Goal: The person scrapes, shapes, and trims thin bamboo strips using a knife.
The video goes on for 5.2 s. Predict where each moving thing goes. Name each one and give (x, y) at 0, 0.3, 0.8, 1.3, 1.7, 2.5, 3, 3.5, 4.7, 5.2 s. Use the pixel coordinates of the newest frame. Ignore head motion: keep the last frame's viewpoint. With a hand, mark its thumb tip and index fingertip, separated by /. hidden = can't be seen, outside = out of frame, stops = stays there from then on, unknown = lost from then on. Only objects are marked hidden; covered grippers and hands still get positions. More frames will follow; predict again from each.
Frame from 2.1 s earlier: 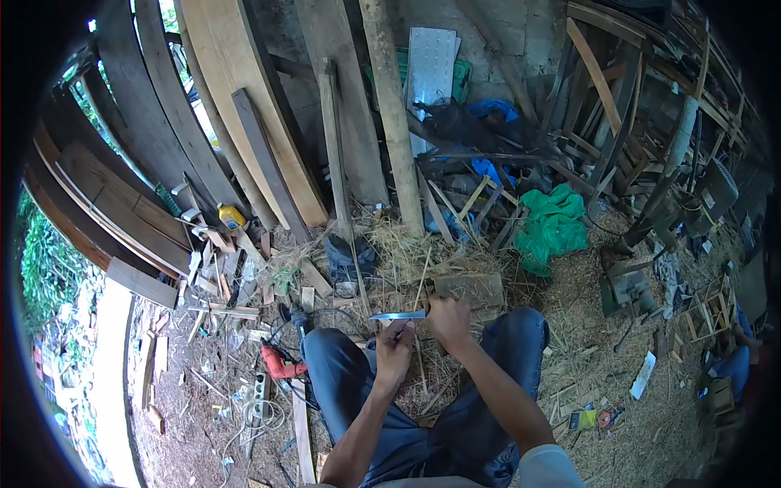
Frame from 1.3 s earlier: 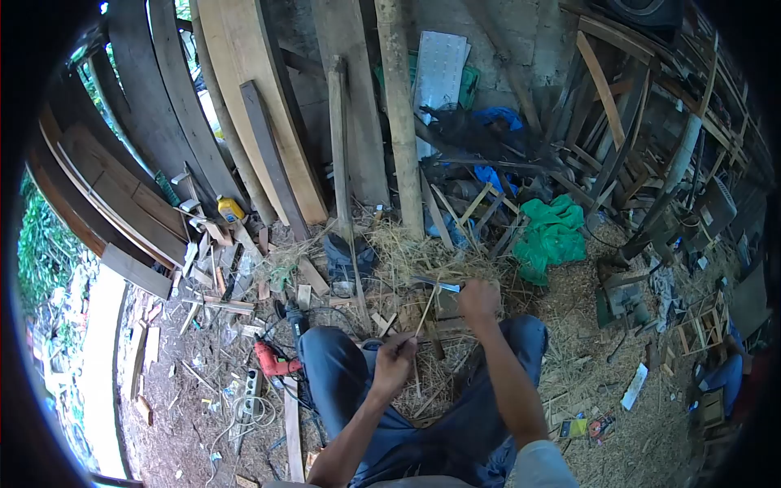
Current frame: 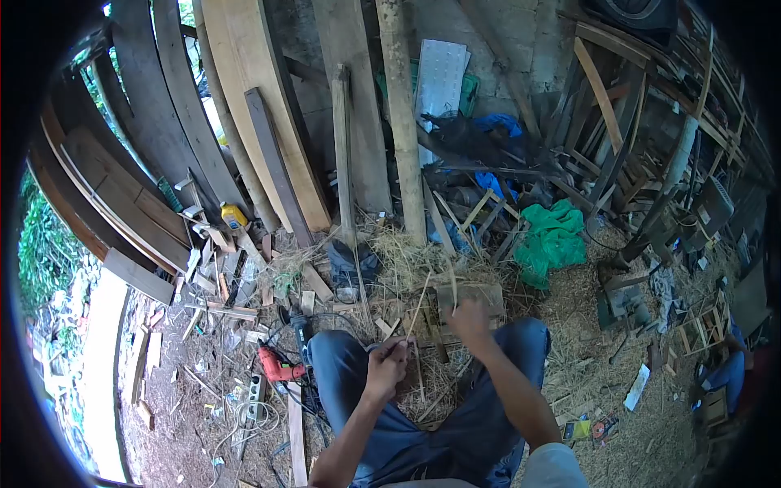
knife with black handle: (455, 295) (416, 330) (474, 265) (469, 262) (477, 297) (454, 305) (445, 319) (457, 321) (453, 253) (454, 260)
thin bamboo strip: (417, 310) (424, 308) (424, 304) (398, 279) (423, 268) (450, 285) (443, 285) (441, 282) (398, 237) (420, 270)
left hand: (403, 343)/(413, 340) (411, 340)/(420, 339) (409, 342)/(418, 341) (351, 287)/(358, 280) (417, 265)/(417, 263) (441, 285)/(444, 282) (436, 288)/(440, 286) (437, 283)/(439, 281) (427, 267)/(427, 259) (408, 256)/(406, 244)
right hand: (450, 307)/(454, 309) (436, 325)/(435, 325) (458, 280)/(456, 290) (445, 271)/(438, 278) (460, 294)/(458, 303) (451, 308)/(453, 314) (449, 319)/(454, 320) (455, 326)/(461, 331) (441, 273)/(440, 270) (450, 274)/(451, 277)

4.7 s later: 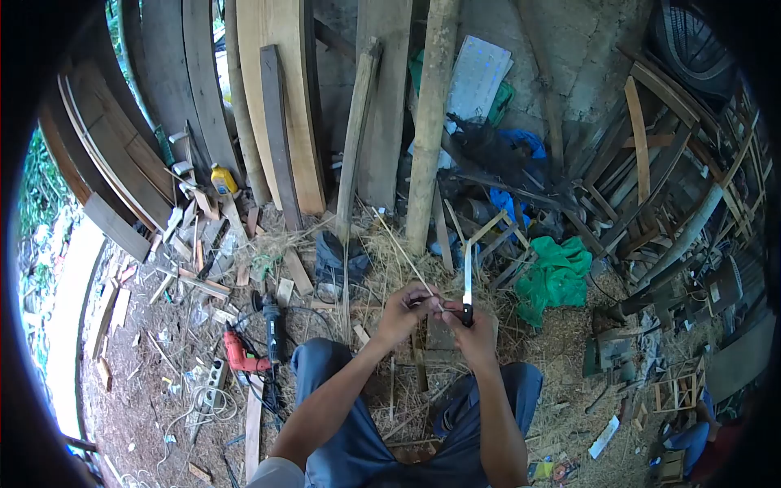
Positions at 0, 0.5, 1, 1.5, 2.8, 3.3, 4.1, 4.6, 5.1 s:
knife with black handle: (467, 290) (466, 299) (499, 280) (481, 287) (418, 317) (429, 304) (463, 295) (432, 306) (417, 321)
thin bamboo strip: (406, 257) (424, 303) (443, 308) (443, 324) (445, 312) (440, 315) (434, 320) (437, 315) (440, 310)
left hand: (434, 300)/(435, 290) (423, 299)/(423, 283) (408, 345)/(411, 342) (403, 349)/(406, 348) (404, 337)/(406, 333) (402, 337)/(403, 334) (401, 346)/(403, 341) (402, 342)/(403, 338) (402, 340)/(399, 336)
right hand: (449, 311)/(447, 306) (459, 315)/(458, 317) (494, 301)/(485, 294) (479, 315)/(474, 312) (427, 338)/(427, 336) (432, 331)/(434, 330) (454, 321)/(453, 321) (429, 337)/(430, 336) (422, 340)/(425, 340)

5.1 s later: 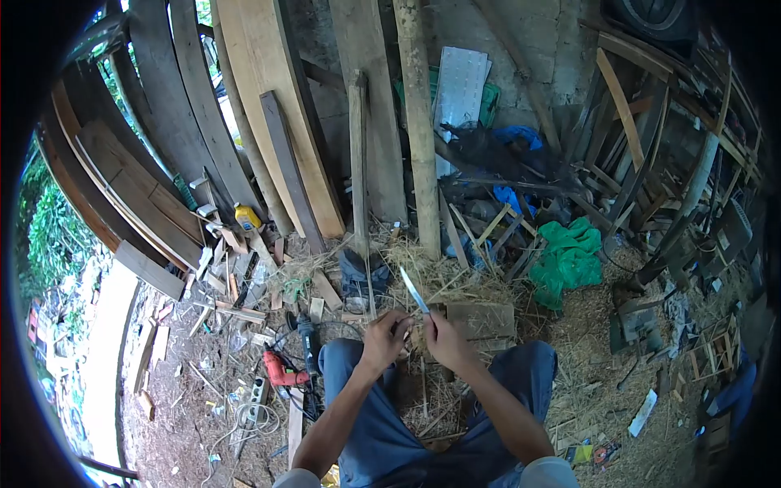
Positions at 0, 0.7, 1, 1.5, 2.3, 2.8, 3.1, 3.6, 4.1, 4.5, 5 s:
knife with black handle: (421, 304) (421, 299) (443, 297) (447, 293) (495, 274) (427, 321) (433, 320) (434, 311) (432, 313) (452, 310) (484, 321)
thin bamboo strip: (439, 293) (435, 295) (405, 299) (393, 295) (430, 319) (434, 282) (444, 292) (440, 298) (433, 298) (428, 316) (454, 297)
left hand: (410, 322)/(407, 319) (408, 325)/(407, 325) (405, 310)/(409, 311) (374, 289)/(376, 290) (401, 339)/(403, 334) (415, 321)/(419, 309) (427, 327)/(430, 320) (427, 326)/(432, 322) (425, 327)/(426, 319) (427, 323)/(435, 319) (458, 294)/(458, 296)
right hand: (427, 320)/(431, 320) (434, 316)/(433, 315) (431, 312)/(438, 312) (439, 316)/(441, 314) (472, 288)/(468, 293) (438, 320)/(439, 311) (446, 322)/(452, 315) (455, 319)/(455, 309) (439, 321)/(442, 309) (451, 319)/(456, 317) (483, 325)/(486, 326)

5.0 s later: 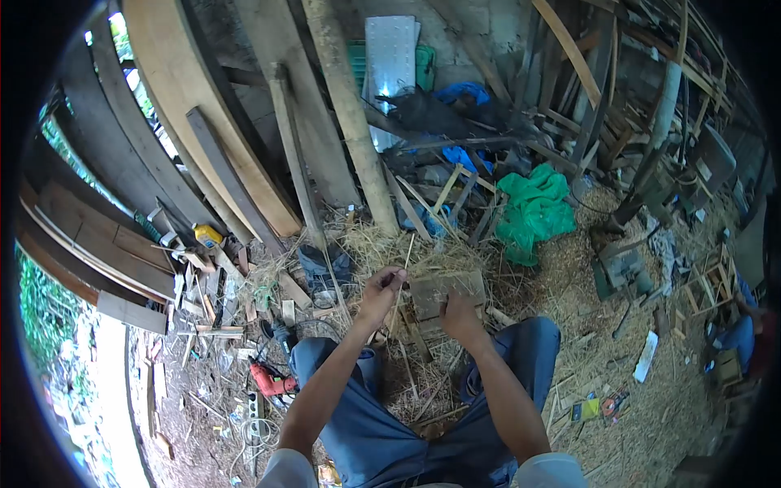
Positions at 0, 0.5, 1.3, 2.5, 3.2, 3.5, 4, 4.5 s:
knife with black handle: (444, 296) (442, 301) (418, 297) (424, 311) (417, 292) (422, 295) (418, 297) (425, 306)
thin bamboo strip: (403, 278) (410, 271) (407, 271) (410, 274) (407, 275) (410, 279) (405, 290) (410, 297)
left hand: (405, 275)/(407, 277) (411, 269)/(407, 268) (410, 275)/(408, 272) (409, 276)/(410, 274) (408, 280)/(409, 281) (409, 282)/(412, 284) (407, 294)/(410, 292) (410, 300)/(414, 296)
right hand: (443, 302)/(448, 302) (438, 302)/(443, 301) (421, 303)/(428, 305) (428, 322)/(435, 322) (420, 303)/(427, 300) (424, 303)/(430, 305) (426, 311)/(431, 301) (426, 315)/(432, 310)

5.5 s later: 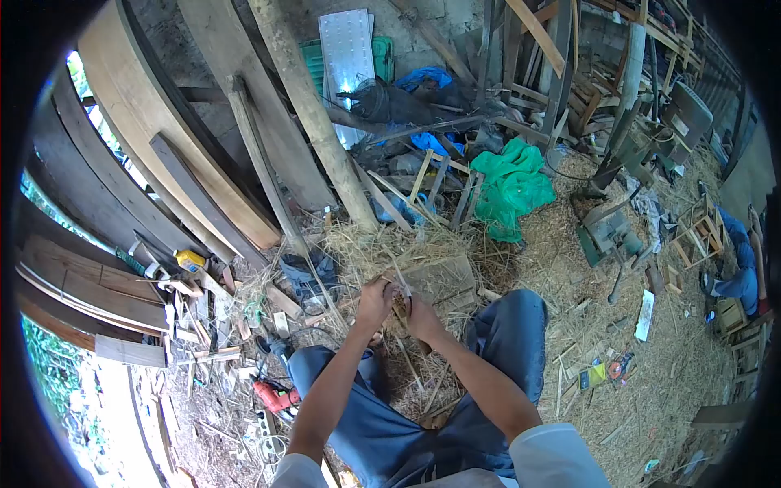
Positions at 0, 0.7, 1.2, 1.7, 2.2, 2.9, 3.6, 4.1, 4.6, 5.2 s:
knife with black handle: (405, 288) (424, 303) (403, 287) (414, 295) (409, 293) (418, 295) (417, 297) (416, 303) (417, 306) (393, 257)
thin bamboo strip: (389, 282) (396, 280) (393, 282) (395, 282) (397, 282) (399, 277) (397, 279) (391, 279) (389, 279) (303, 288)
left hand: (391, 287)/(395, 283) (400, 288)/(400, 286) (397, 284)/(397, 283) (401, 285)/(400, 284) (404, 283)/(400, 286) (408, 281)/(401, 283) (403, 278)/(398, 282) (398, 276)/(391, 287) (396, 279)/(390, 288) (284, 294)/(292, 292)
right hand: (407, 300)/(411, 300) (429, 316)/(433, 311) (405, 298)/(411, 297) (421, 307)/(419, 308) (412, 307)/(415, 303) (423, 312)/(425, 312) (415, 314)/(419, 310) (412, 322)/(418, 315) (419, 319)/(423, 319) (390, 275)/(382, 279)

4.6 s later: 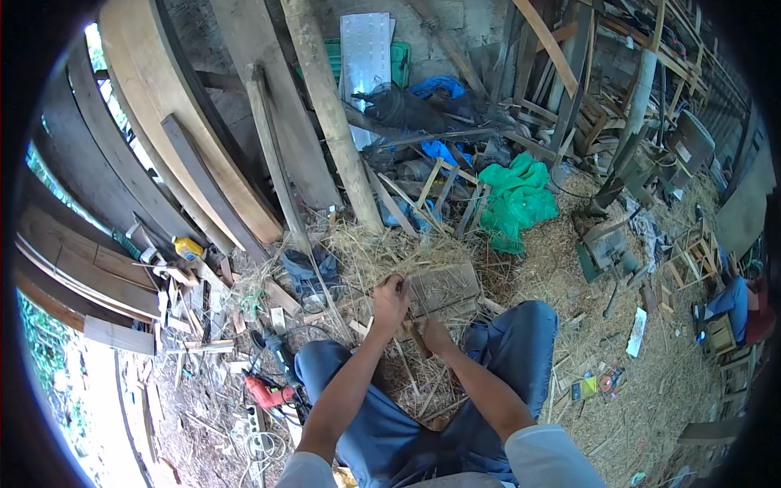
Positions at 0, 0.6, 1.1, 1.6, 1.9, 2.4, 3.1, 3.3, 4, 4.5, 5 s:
knife with black handle: (422, 310) (410, 258) (379, 284) (401, 253) (454, 225) (341, 211) (379, 233) (385, 243) (369, 247) (369, 253) (370, 262)
thin bamboo strip: (400, 281) (320, 282) (287, 328) (283, 338) (343, 342) (297, 296) (363, 237) (369, 222) (376, 219) (377, 220) (387, 229)
left hand: (408, 281)/(401, 289) (300, 287)/(307, 286) (255, 340)/(261, 332) (235, 360)/(239, 355) (315, 377)/(312, 371) (299, 304)/(298, 297) (355, 251)/(360, 252) (358, 252)/(366, 253) (360, 253)/(367, 254) (361, 258)/(369, 261) (370, 265)/(378, 265)
right hand: (423, 322)/(426, 323) (406, 275)/(397, 279) (368, 306)/(371, 310) (377, 287)/(370, 287) (416, 283)/(399, 274) (298, 287)/(303, 264) (389, 248)/(388, 238) (394, 245)/(387, 234) (383, 254)/(374, 236) (386, 258)/(375, 240) (391, 263)/(378, 250)

